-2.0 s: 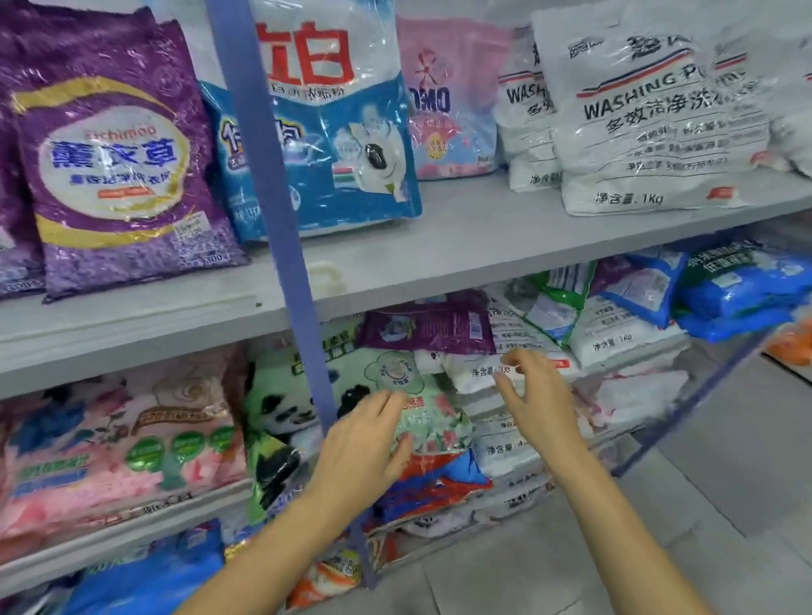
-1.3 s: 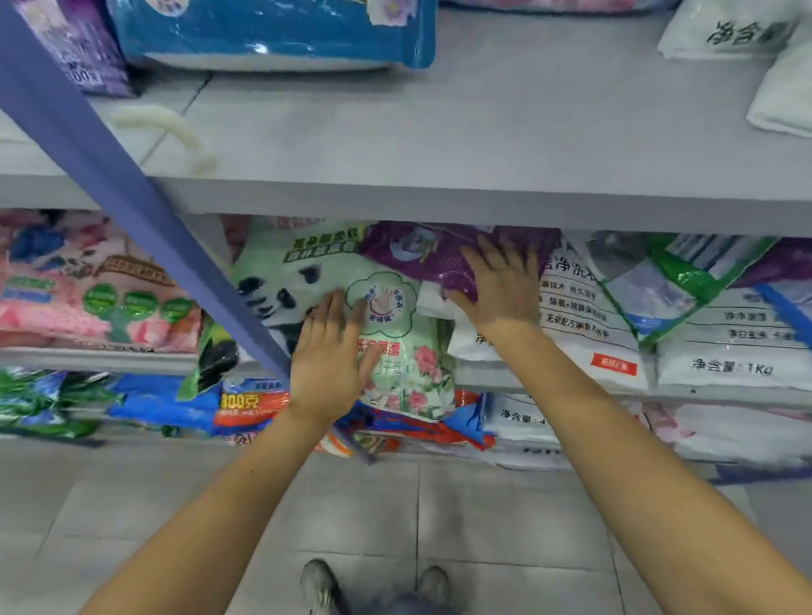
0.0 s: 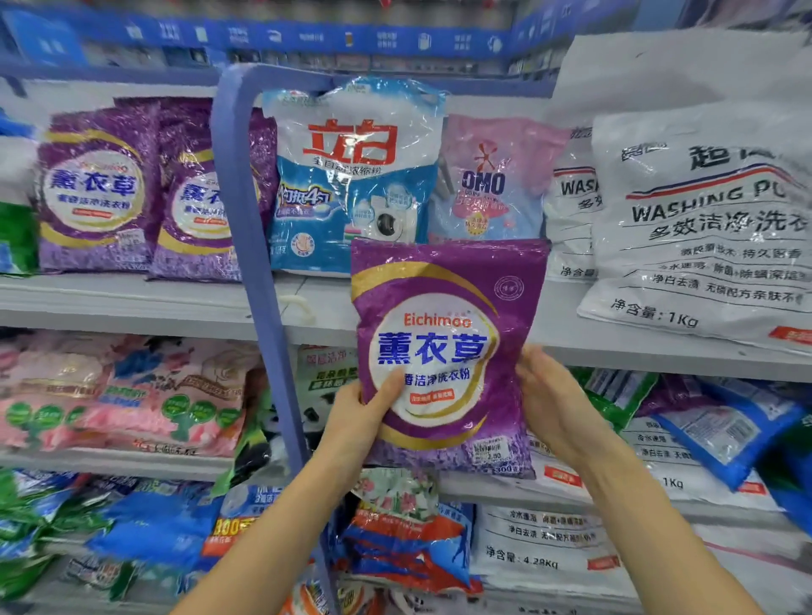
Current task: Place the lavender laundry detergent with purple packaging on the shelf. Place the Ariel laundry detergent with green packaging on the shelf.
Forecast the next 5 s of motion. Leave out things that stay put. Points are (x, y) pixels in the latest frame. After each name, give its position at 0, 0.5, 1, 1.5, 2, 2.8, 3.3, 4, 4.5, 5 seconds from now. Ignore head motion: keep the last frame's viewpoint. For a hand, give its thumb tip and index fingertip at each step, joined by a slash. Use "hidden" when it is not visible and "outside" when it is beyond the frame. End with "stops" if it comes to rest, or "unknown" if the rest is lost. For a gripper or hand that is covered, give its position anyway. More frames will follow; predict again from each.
purple lavender detergent bag: (444, 355) (384, 322) (113, 230) (84, 163) (122, 211) (119, 205) stops
green and white Ariel detergent bag: (615, 391) (615, 391) (615, 391) (615, 391) (615, 391) (615, 391) (615, 391) (615, 391) (581, 406) (576, 408)
left hand: (404, 378)/(411, 378) (332, 335)/(334, 338) (11, 240)/(44, 256) outside/(13, 190) (23, 196)/(40, 203) (20, 227)/(15, 196) (267, 443)/(279, 413) (496, 436)/(475, 410) (488, 445)/(472, 419) (489, 445)/(471, 422)
right hand: (516, 335)/(479, 344) (450, 253)/(432, 266) (104, 152)/(83, 115) (63, 198)/(115, 184) (93, 232)/(138, 221) (117, 243)/(129, 194) (455, 423)/(473, 402) (595, 435)/(606, 416) (555, 420)/(568, 402) (571, 414)/(565, 404)

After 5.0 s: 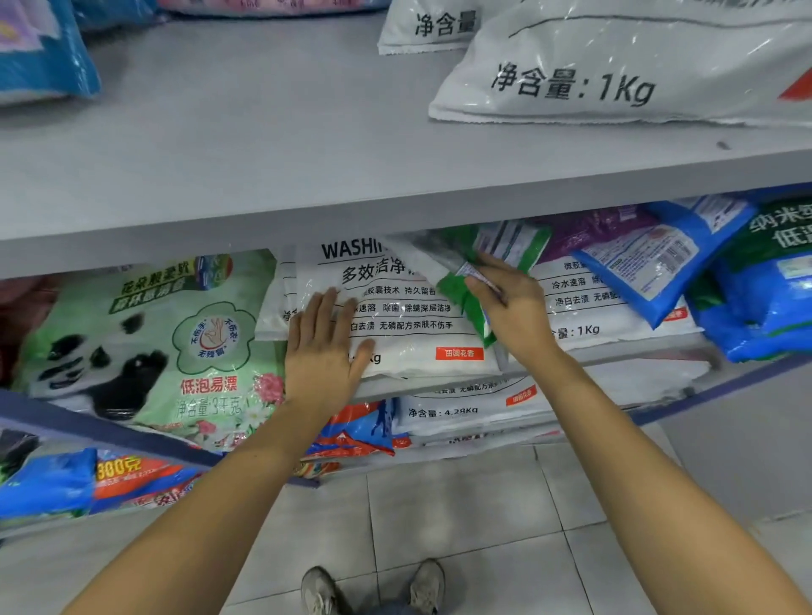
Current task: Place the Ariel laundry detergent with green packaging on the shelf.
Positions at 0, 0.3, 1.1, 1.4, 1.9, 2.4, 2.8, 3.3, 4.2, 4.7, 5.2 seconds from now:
green and white Ariel detergent bag: (480, 264) (462, 338) (488, 315) (459, 368) outside outside outside outside outside outside hidden
left hand: (369, 337)/(350, 308) (378, 354)/(355, 296) (362, 293)/(408, 280) (354, 352)/(390, 293) unknown
right hand: (467, 279)/(461, 266) (491, 320)/(480, 347) (630, 343)/(551, 304) (594, 280)/(511, 266) unknown

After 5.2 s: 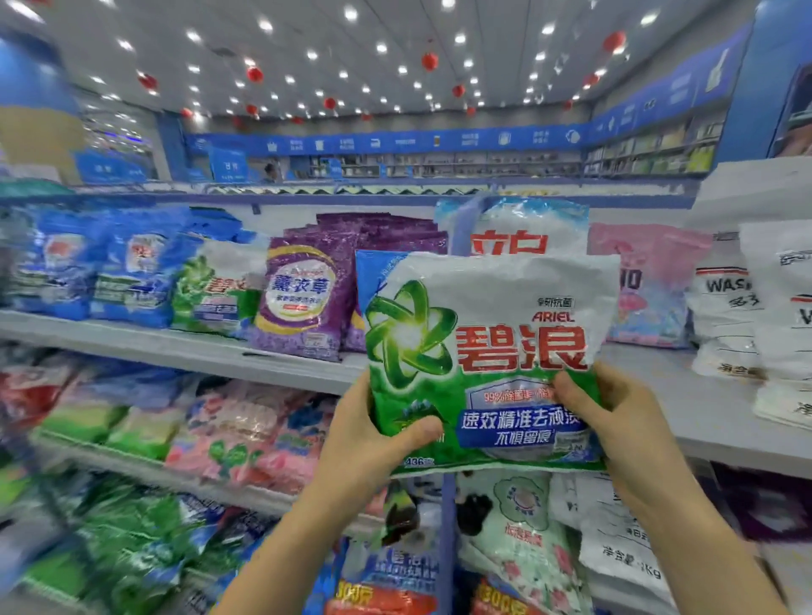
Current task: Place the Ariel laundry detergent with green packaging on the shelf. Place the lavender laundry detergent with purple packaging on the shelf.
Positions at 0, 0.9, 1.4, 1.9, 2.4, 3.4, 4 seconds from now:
green and white Ariel detergent bag: (486, 361) (202, 313) (185, 271) (199, 296) (207, 297) (203, 296) (198, 298)
left hand: (444, 422)/(420, 375) (153, 340)/(150, 321) (154, 290)/(156, 281) (155, 283)/(176, 282) (174, 275)/(181, 290) (176, 308)/(175, 303) (203, 353)/(201, 343)
right hand: (576, 403)/(541, 364) (236, 319)/(244, 307) (197, 281)/(207, 269) (207, 304)/(222, 299) (216, 291)/(247, 295) (199, 314)/(245, 282) (295, 419)/(305, 417)

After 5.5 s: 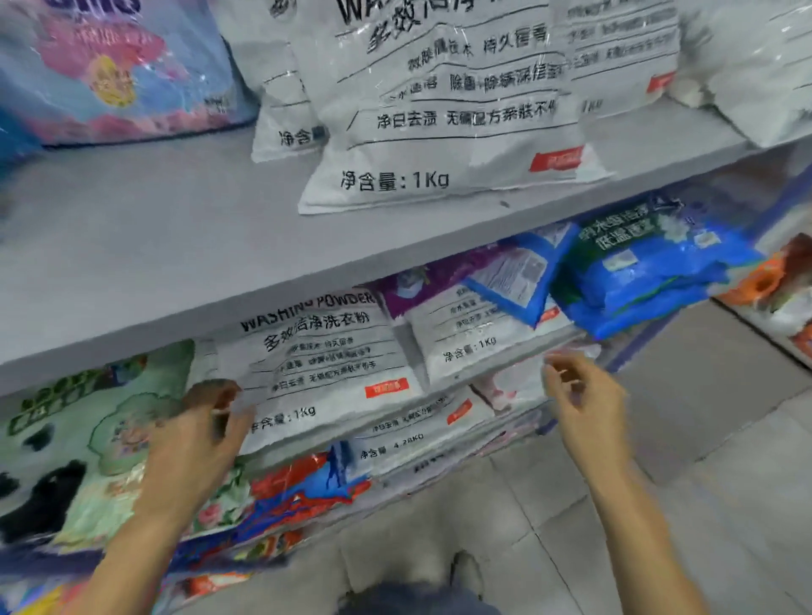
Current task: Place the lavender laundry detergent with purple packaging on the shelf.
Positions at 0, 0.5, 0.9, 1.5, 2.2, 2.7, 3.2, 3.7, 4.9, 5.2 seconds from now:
purple lavender detergent bag: (431, 279) (420, 288) (417, 286) (408, 378) (280, 388) outside hidden hidden outside outside
left hand: (255, 405)/(238, 398) (306, 406)/(263, 380) (308, 407)/(270, 387) (421, 436)/(383, 416) (217, 479)/(232, 455) unknown
right hand: (541, 366)/(539, 364) (456, 295)/(454, 270) (441, 259)/(442, 261) (456, 310)/(441, 322) (357, 327)/(338, 341) unknown

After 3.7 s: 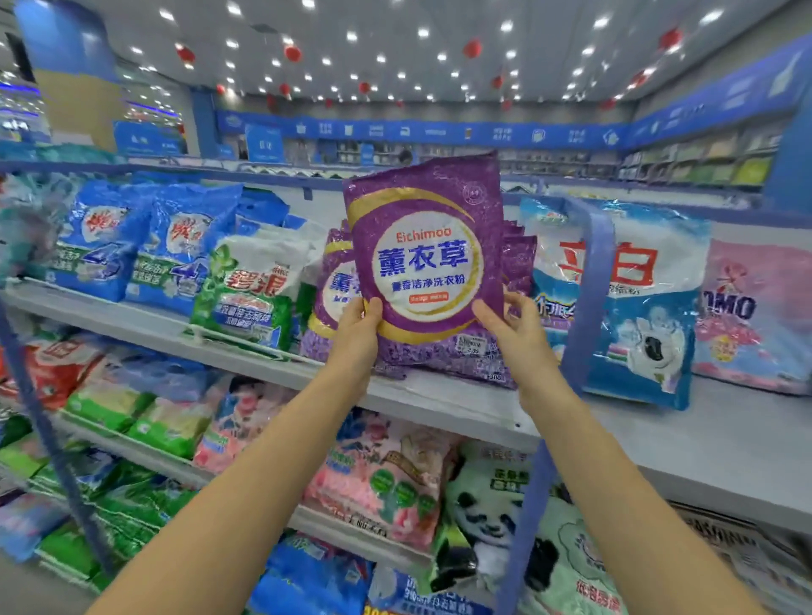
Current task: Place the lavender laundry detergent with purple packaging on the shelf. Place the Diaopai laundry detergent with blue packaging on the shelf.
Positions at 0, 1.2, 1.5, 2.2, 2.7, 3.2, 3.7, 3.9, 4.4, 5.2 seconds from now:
purple lavender detergent bag: (429, 260) (461, 311) stops
left hand: (380, 295)/(385, 297) (400, 348)/(408, 320) (474, 548)/(492, 534) outside outside/(711, 598) outside/(709, 593) outside outside outside outside/(764, 472)
right hand: (478, 304)/(495, 293) (528, 424)/(538, 399) outside outside outside outside outside outside outside outside

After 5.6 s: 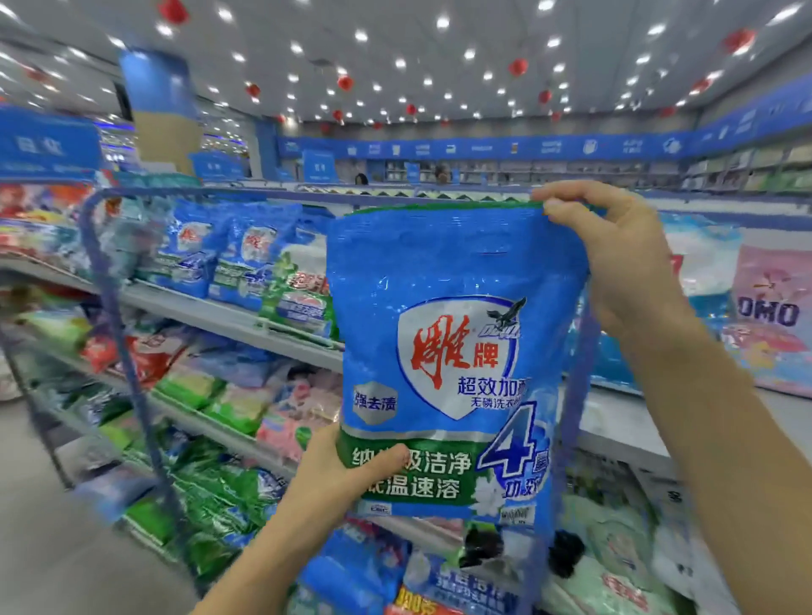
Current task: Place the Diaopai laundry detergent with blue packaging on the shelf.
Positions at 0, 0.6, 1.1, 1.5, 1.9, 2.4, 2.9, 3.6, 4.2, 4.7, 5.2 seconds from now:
blue Diaopai detergent bag: (450, 361) (231, 278) (189, 212) (188, 207) (185, 243) (152, 239) (163, 240) (171, 240) stops
left hand: (425, 445)/(409, 424) (201, 326)/(212, 314) (167, 248)/(169, 246) (171, 240)/(175, 241) (160, 274)/(174, 255) (125, 264)/(134, 245) (136, 234)/(146, 240) (137, 233)/(155, 247) (147, 254)/(153, 242) (125, 339)/(132, 333) (189, 379)/(198, 354)
right hand: (543, 199)/(536, 196) (160, 160)/(188, 162) (203, 193)/(233, 174) (194, 264)/(219, 244) (185, 293)/(203, 270) (141, 277)/(179, 264) (148, 252)/(190, 237) (158, 246)/(190, 224) (173, 274)/(189, 258) (187, 356)/(194, 357) (216, 353)/(236, 349)

